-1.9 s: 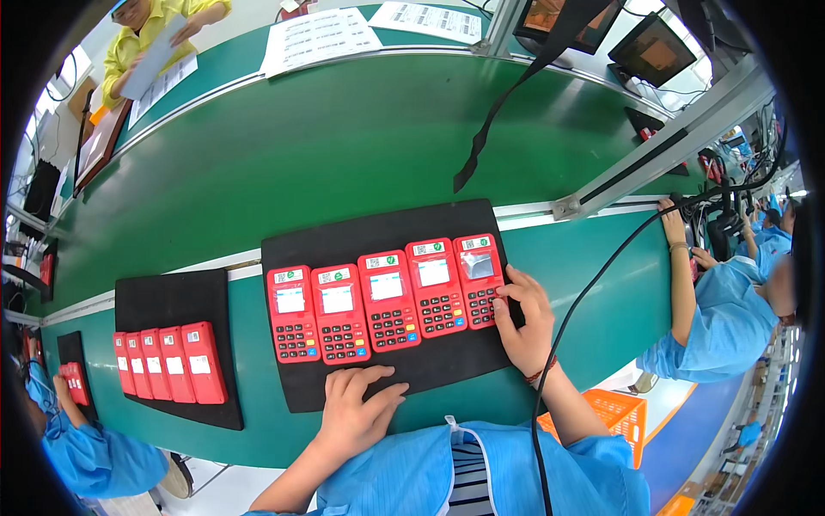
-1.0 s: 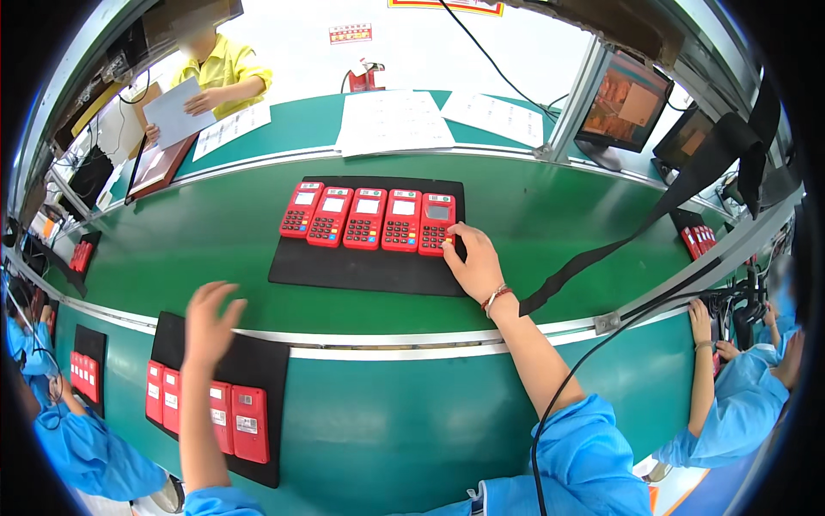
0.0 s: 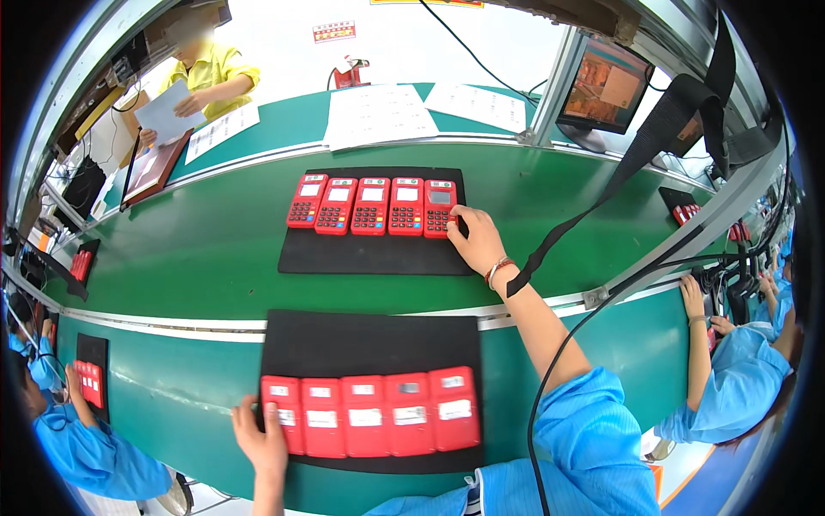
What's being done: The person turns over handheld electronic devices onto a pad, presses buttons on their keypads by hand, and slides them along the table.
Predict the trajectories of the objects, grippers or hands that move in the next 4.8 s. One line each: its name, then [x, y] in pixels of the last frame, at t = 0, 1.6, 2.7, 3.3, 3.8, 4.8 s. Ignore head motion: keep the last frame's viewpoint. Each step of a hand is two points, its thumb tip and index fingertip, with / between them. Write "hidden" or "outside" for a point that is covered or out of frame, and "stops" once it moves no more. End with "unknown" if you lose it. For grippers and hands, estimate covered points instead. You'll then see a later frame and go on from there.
red payment terminal: [282, 414] [316, 447] [327, 447] [283, 436] [268, 419] [268, 419]
red payment terminal: [409, 414] [494, 435] [480, 438] [413, 418] stops
red payment terminal: [454, 408] [526, 433] [526, 433] [481, 417] [449, 413] [449, 413]
left hand: [269, 406]/[254, 399] [302, 455]/[309, 422] [325, 425]/[314, 384] [292, 422]/[278, 399] [292, 425]/[284, 412] [287, 429]/[277, 415]
right hand: [450, 226]/[453, 211] [388, 438]/[391, 401] [474, 461]/[486, 424] [488, 438]/[498, 402] [483, 268]/[487, 242] [484, 240]/[482, 220]

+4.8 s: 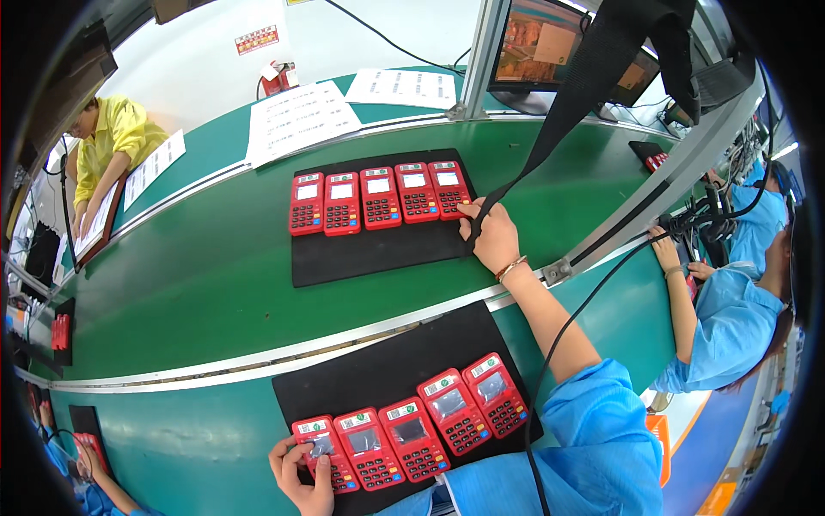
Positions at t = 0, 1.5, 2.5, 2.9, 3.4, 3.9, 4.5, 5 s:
left hand: [321, 455]/[307, 444] [347, 474]/[338, 461] [399, 488]/[371, 443] [388, 479]/[368, 442] [391, 474]/[376, 440] [387, 475]/[373, 442] [371, 475]/[356, 443] [376, 472]/[360, 437]
right hand: [465, 223]/[461, 204] [485, 437]/[494, 404] [469, 467]/[470, 408] [465, 462]/[467, 407] [468, 457]/[474, 406] [466, 457]/[474, 406] [451, 460]/[456, 408] [453, 458]/[458, 407]

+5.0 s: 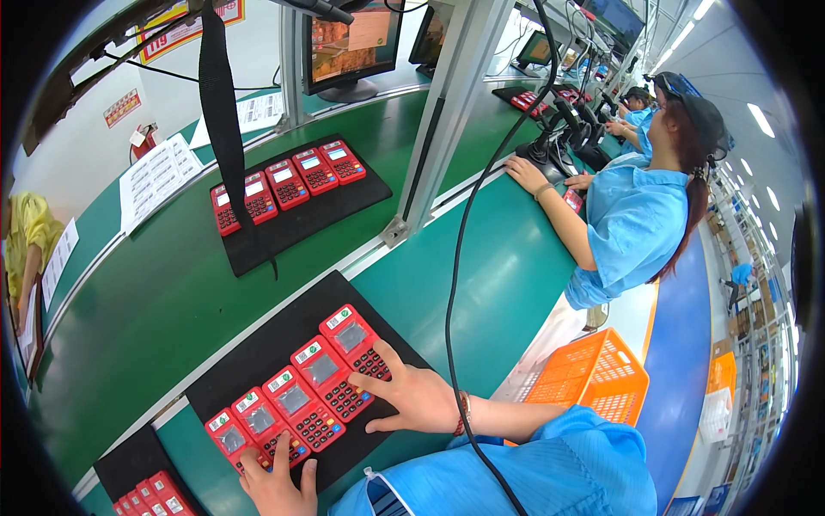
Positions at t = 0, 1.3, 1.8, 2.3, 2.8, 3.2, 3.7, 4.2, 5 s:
left hand: [310, 462]/[281, 434] [315, 466]/[288, 438] [328, 462]/[298, 431] [347, 442]/[327, 412] [342, 437]/[323, 416] stops
right hand: [376, 428]/[352, 377] [381, 424]/[358, 377] [382, 421]/[359, 374] [386, 400]/[372, 348] stops

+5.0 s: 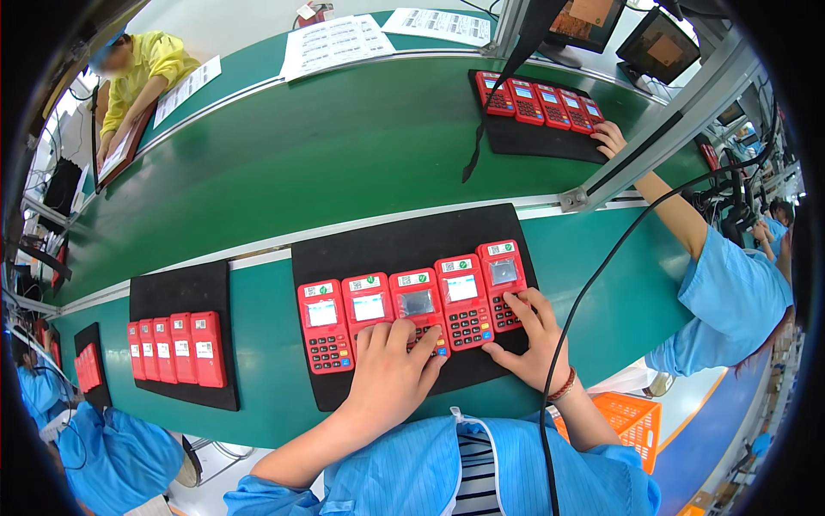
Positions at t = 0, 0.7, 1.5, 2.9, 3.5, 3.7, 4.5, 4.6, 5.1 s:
left hand: [436, 363]/[436, 330] [374, 410]/[358, 368] [403, 387]/[386, 344] [348, 347]/[319, 297] [345, 342]/[323, 300] [349, 345]/[327, 301] [348, 346]/[326, 304] [348, 348]/[322, 304] [343, 366]/[331, 316]
right hand: [487, 349]/[506, 296] [498, 366]/[512, 307] [487, 378]/[488, 320] [409, 370]/[397, 343] [446, 365]/[441, 333] [449, 363]/[446, 333] [409, 369]/[392, 343] [408, 369]/[392, 344] [405, 387]/[389, 363]

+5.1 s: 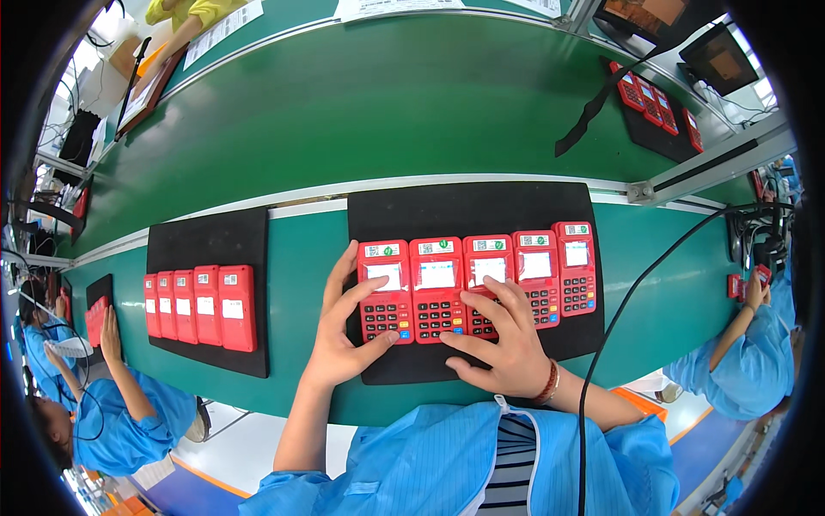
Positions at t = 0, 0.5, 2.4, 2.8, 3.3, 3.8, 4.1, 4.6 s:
black foam pad: [480, 279] [480, 279] [480, 279] [480, 279] [480, 279] [480, 279] [480, 279] [489, 250]
red payment terminal: [385, 292] [385, 292] [385, 292] [385, 292] [385, 292] [385, 292] [385, 292] [395, 240]
red payment terminal: [437, 289] [437, 289] [437, 289] [437, 289] [437, 289] [437, 289] [437, 289] [448, 245]
red payment terminal: [490, 285] [490, 285] [490, 285] [490, 285] [490, 285] [490, 285] [490, 285] [499, 248]
red payment terminal: [536, 279] [536, 279] [536, 279] [536, 279] [536, 279] [536, 279] [536, 279] [540, 257]
left hand: [391, 336]/[388, 280] [389, 327]/[379, 272] [483, 319]/[492, 272] [484, 326]/[491, 278] [499, 331]/[497, 271] [417, 336]/[405, 297] [388, 339]/[369, 304] [406, 341]/[411, 320]
right hand: [456, 363]/[445, 338] [456, 364]/[448, 336] [534, 339]/[539, 319] [543, 336]/[549, 319] [572, 305]/[588, 258] [572, 295]/[582, 255] [574, 305]/[589, 260] [568, 322]/[585, 319]

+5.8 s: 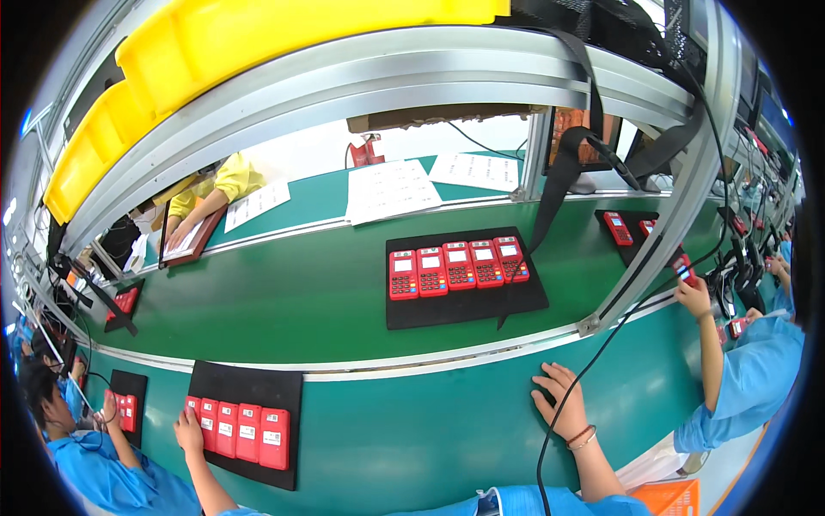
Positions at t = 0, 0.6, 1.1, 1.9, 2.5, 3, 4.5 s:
black foam pad: [242, 421] [452, 396] [468, 387] stops
red payment terminal: [192, 422] [402, 439] [439, 425] [422, 429] [426, 449] [393, 398] [401, 401]
red payment terminal: [209, 426] [434, 420] [439, 407] stops
red payment terminal: [227, 430] [470, 407] [500, 401] [490, 394] [472, 389] stops
red payment terminal: [247, 432] [501, 386] [534, 388] [534, 388] [530, 385] [506, 376] [508, 377]
red payment terminal: [273, 439] [529, 370] [548, 373] stops
left hand: [190, 408]/[182, 410] [400, 455]/[375, 430] [425, 445]/[408, 411] [392, 434]/[377, 406] [411, 435]/[399, 407] [419, 437]/[399, 394] [417, 439]/[412, 417]
right hand: [533, 397]/[535, 381] [524, 405]/[552, 374] [452, 450]/[460, 415] [484, 434]/[489, 397] [521, 418]/[516, 391] [522, 394]/[521, 370] [547, 409]/[552, 378]

